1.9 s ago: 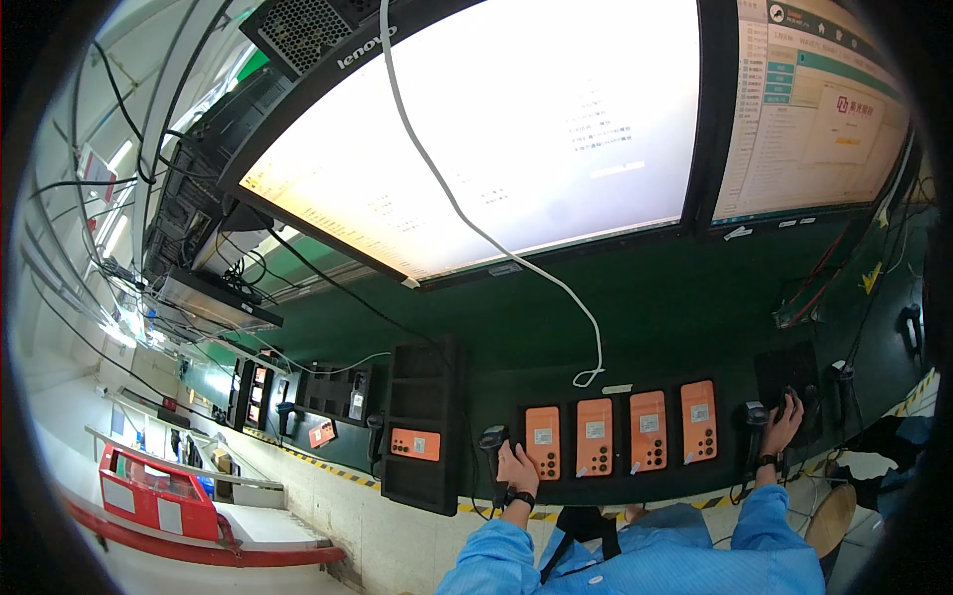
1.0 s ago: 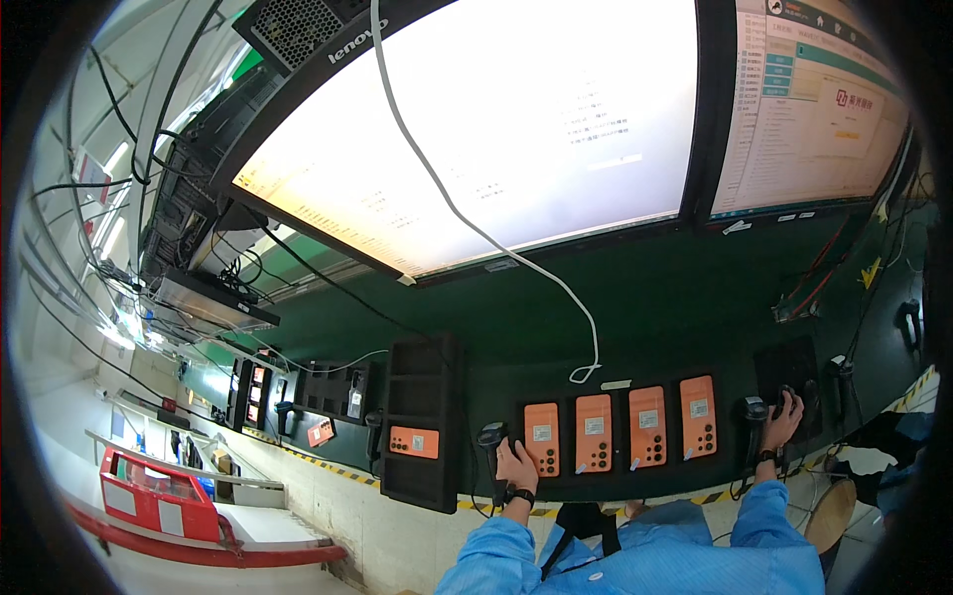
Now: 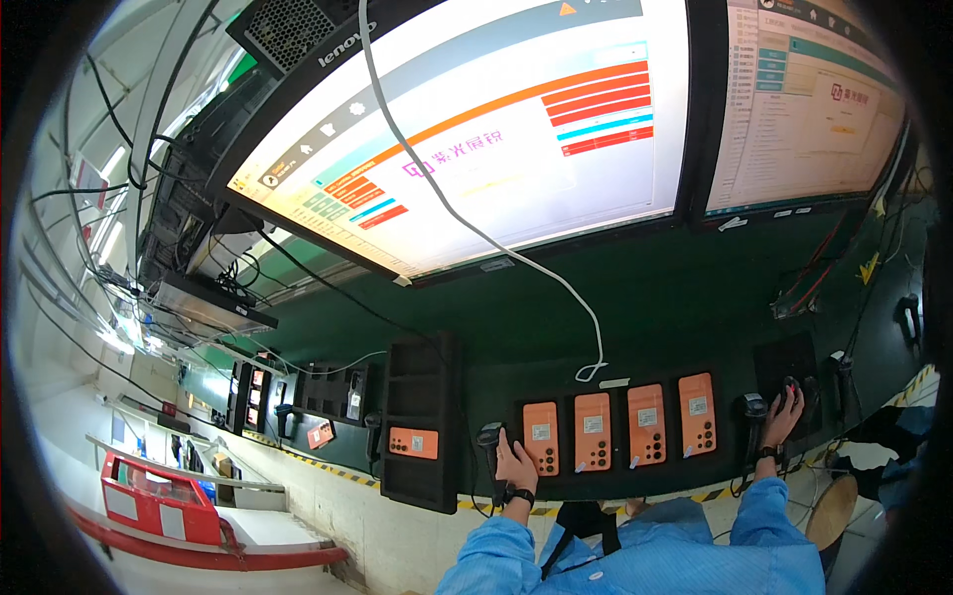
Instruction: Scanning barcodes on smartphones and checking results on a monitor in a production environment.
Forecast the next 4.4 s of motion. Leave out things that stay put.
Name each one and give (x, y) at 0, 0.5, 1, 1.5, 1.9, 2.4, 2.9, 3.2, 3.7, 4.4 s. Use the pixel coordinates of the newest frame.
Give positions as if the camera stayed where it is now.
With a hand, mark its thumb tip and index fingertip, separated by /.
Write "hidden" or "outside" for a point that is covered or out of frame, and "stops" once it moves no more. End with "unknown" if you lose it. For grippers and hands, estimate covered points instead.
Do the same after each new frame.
black handheld barcode scanner: (493, 442) (491, 446) (507, 462) (517, 459) (515, 457) (488, 442) (493, 435) (487, 441) (493, 458) (493, 458)
white USB cable: (488, 239) (488, 239) (579, 290) (545, 311) (538, 293) (589, 248) (607, 275) (519, 365) stops
orange smartphone: (541, 437) (541, 437) (541, 437) (541, 437) (541, 437) (537, 446) (526, 459) (542, 446) (535, 425) (535, 425)
left hand: (517, 443)/(501, 432) (503, 458)/(487, 453) (522, 467)/(515, 478) (534, 468)/(527, 477) (530, 467)/(517, 473) (500, 448)/(483, 446) (514, 457)/(497, 445) (494, 467)/(486, 458) outside outside
right hand: (781, 397)/(790, 386) (773, 392)/(776, 384) (595, 374)/(601, 366) (550, 411)/(548, 405) (542, 408)/(542, 401) (532, 409)/(538, 407) (522, 443)/(529, 438) (552, 431)/(558, 417) (571, 405)/(570, 381) unknown

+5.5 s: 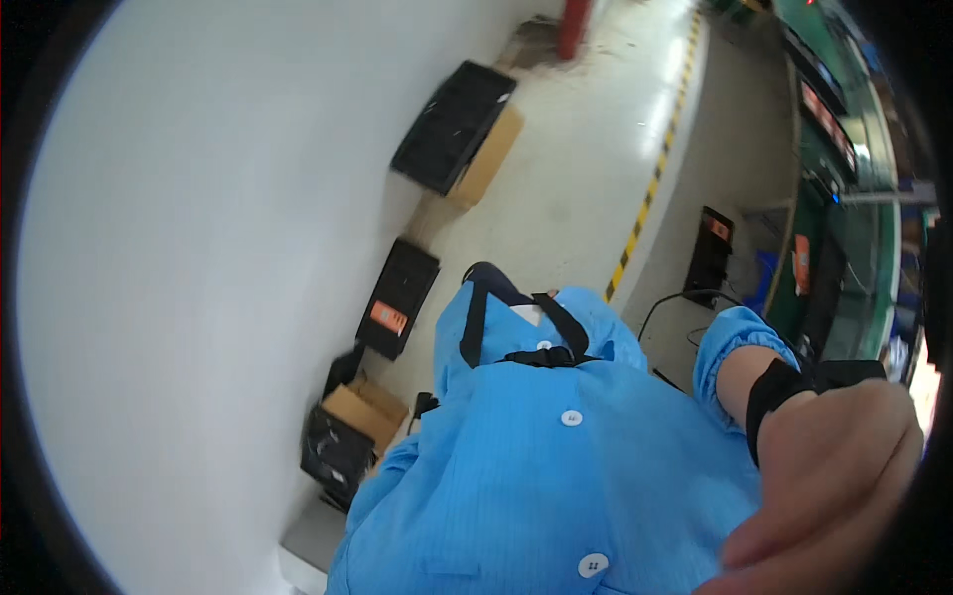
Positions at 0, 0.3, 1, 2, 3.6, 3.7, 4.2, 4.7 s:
left hand: (444, 377)/(447, 380) (434, 273)/(432, 276) (633, 148)/(633, 153) (575, 196)/(570, 200) (600, 366)/(598, 360) (601, 369)/(599, 362) (622, 420)/(620, 412) (597, 409)/(593, 401)

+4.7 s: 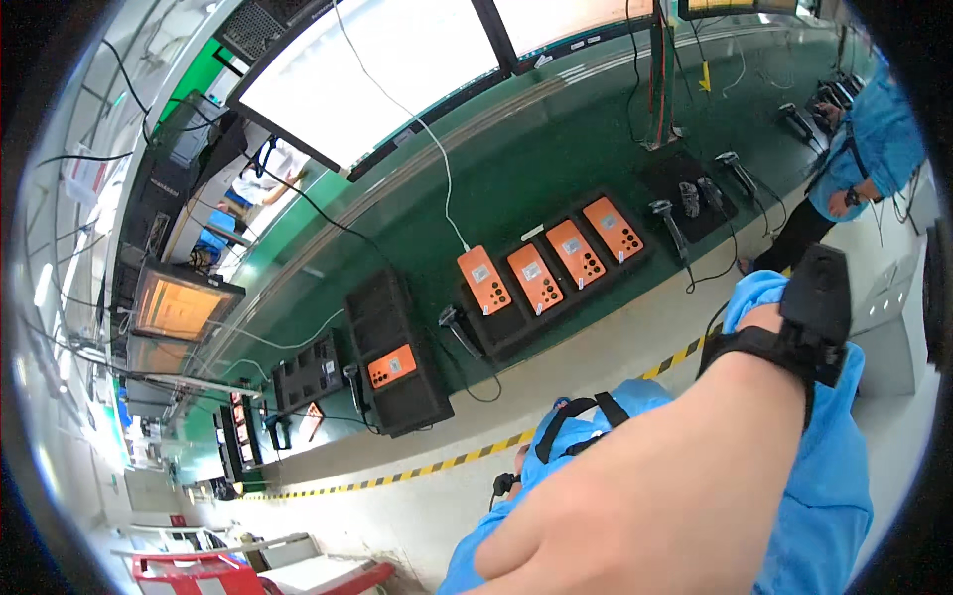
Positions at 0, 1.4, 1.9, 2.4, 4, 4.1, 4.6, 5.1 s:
stack of white paper: hidden hidden hidden hidden (506, 170) (529, 167) (627, 118) (632, 118)
left hand: (530, 443)/(532, 444) (550, 410)/(550, 411) (614, 383)/(603, 389) outside (474, 204)/(472, 206) (487, 196)/(485, 192) (596, 129)/(572, 128) (617, 128)/(607, 118)
right hand: (537, 573)/(533, 584) (732, 556)/(719, 592) (663, 483)/(665, 485) (679, 430)/(679, 427) (699, 420)/(696, 422) (697, 410)/(697, 413) (685, 341)/(687, 345) (685, 374)/(687, 382)

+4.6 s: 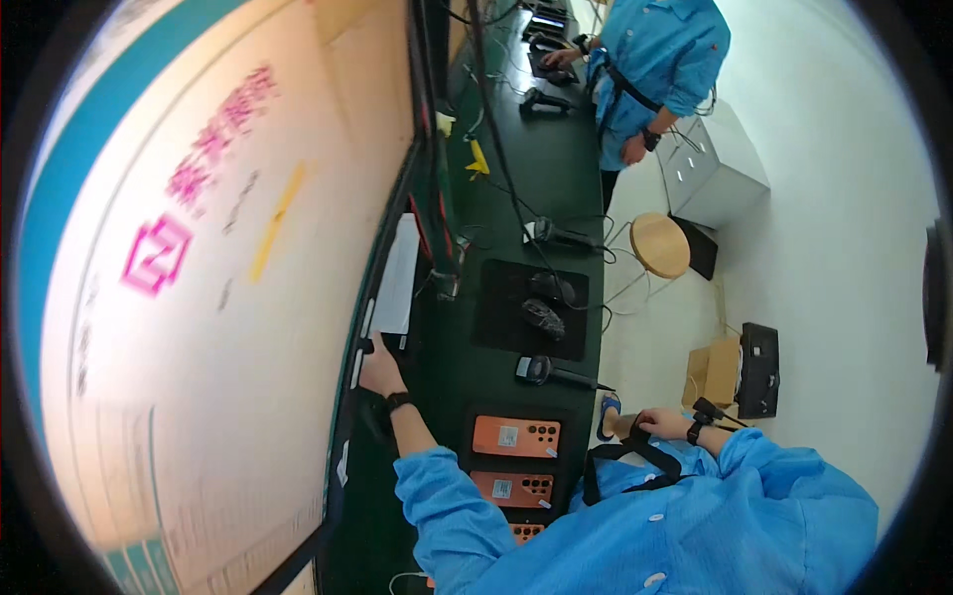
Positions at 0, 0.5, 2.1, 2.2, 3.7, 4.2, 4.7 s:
stack of white paper: (396, 280) (397, 270) (636, 526) (637, 531) outside hidden hidden
left hand: (378, 330)/(348, 345) (394, 300)/(371, 296) (632, 561)/(616, 564) (639, 562)/(625, 565) outside outside outside
right hand: (641, 427)/(640, 423) (654, 435)/(655, 431) (637, 504)/(622, 504) (642, 513)/(626, 514) outside (686, 548)/(686, 537) (681, 515)/(677, 511)

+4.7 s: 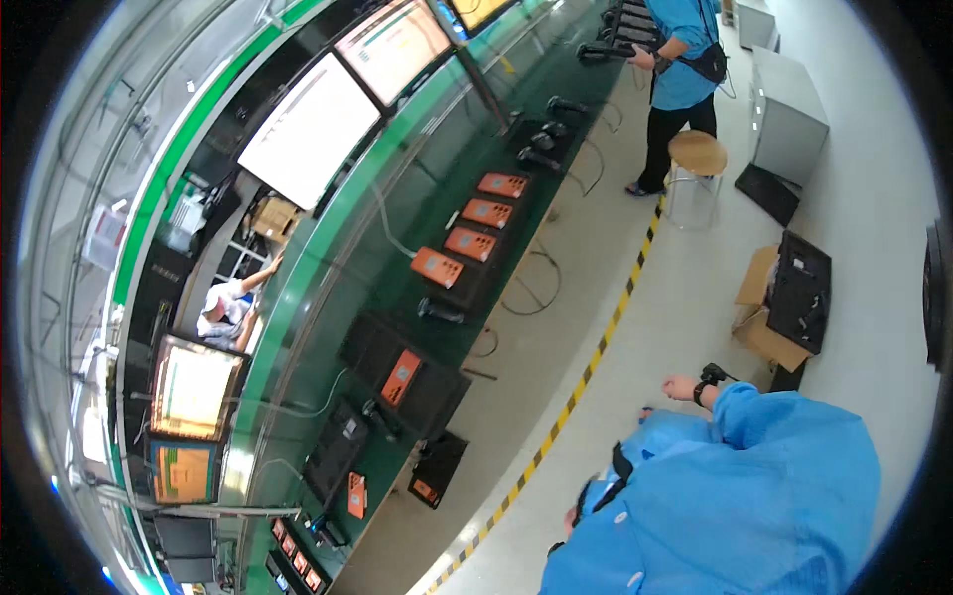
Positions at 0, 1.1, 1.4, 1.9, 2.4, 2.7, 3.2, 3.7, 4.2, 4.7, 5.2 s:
gray cabinet drawer: (756, 113) (756, 113) (756, 113) (756, 113) (756, 113) (756, 113) (756, 113) (756, 113) (756, 107) (740, 102) (759, 113)
left hand: (577, 510)/(577, 507) (561, 266)/(565, 264) (568, 298)/(571, 301) (596, 195)/(599, 197) (661, 164)/(669, 169) (631, 156)/(633, 162) (687, 125)/(688, 130) (732, 100)/(733, 104) (755, 101)/(754, 104) (729, 96)/(729, 99) (746, 105)/(749, 116)
right hand: (664, 392)/(664, 391) (693, 345)/(696, 349) (693, 287)/(696, 293) (744, 212)/(741, 217) (725, 260)/(721, 269) (734, 232)/(730, 241) (766, 203)/(767, 212) (764, 82)/(768, 84) stops

